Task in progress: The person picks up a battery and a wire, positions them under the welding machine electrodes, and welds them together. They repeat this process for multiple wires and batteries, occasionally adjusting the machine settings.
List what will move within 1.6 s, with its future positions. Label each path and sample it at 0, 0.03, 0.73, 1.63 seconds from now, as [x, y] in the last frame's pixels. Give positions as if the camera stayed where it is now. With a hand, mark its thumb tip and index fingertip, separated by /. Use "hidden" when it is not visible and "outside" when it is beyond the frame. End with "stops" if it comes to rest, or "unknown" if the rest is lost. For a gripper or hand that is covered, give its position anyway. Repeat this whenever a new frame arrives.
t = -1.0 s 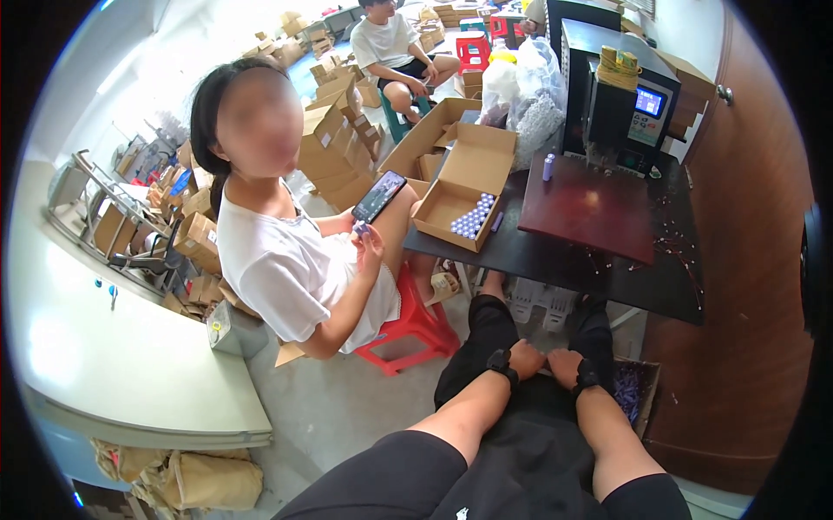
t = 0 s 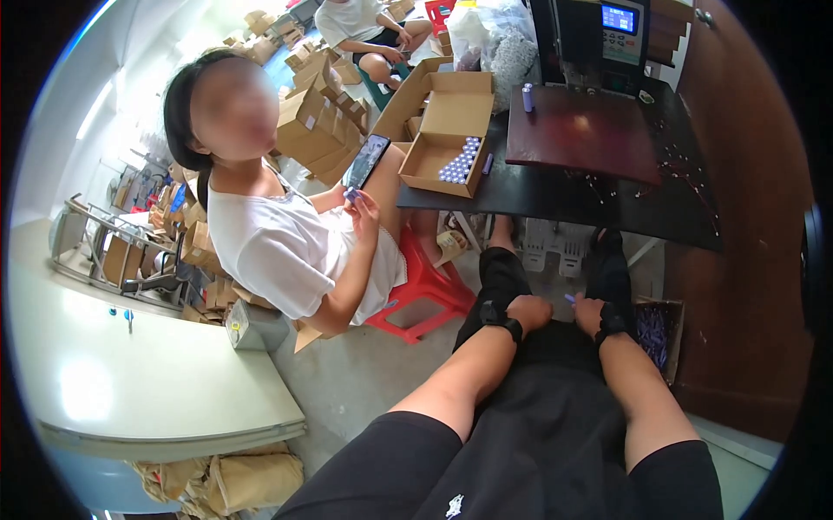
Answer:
left hand: [547, 314]/[542, 315] [547, 313]/[542, 315] [485, 327]/[475, 317] [462, 344]/[460, 322]

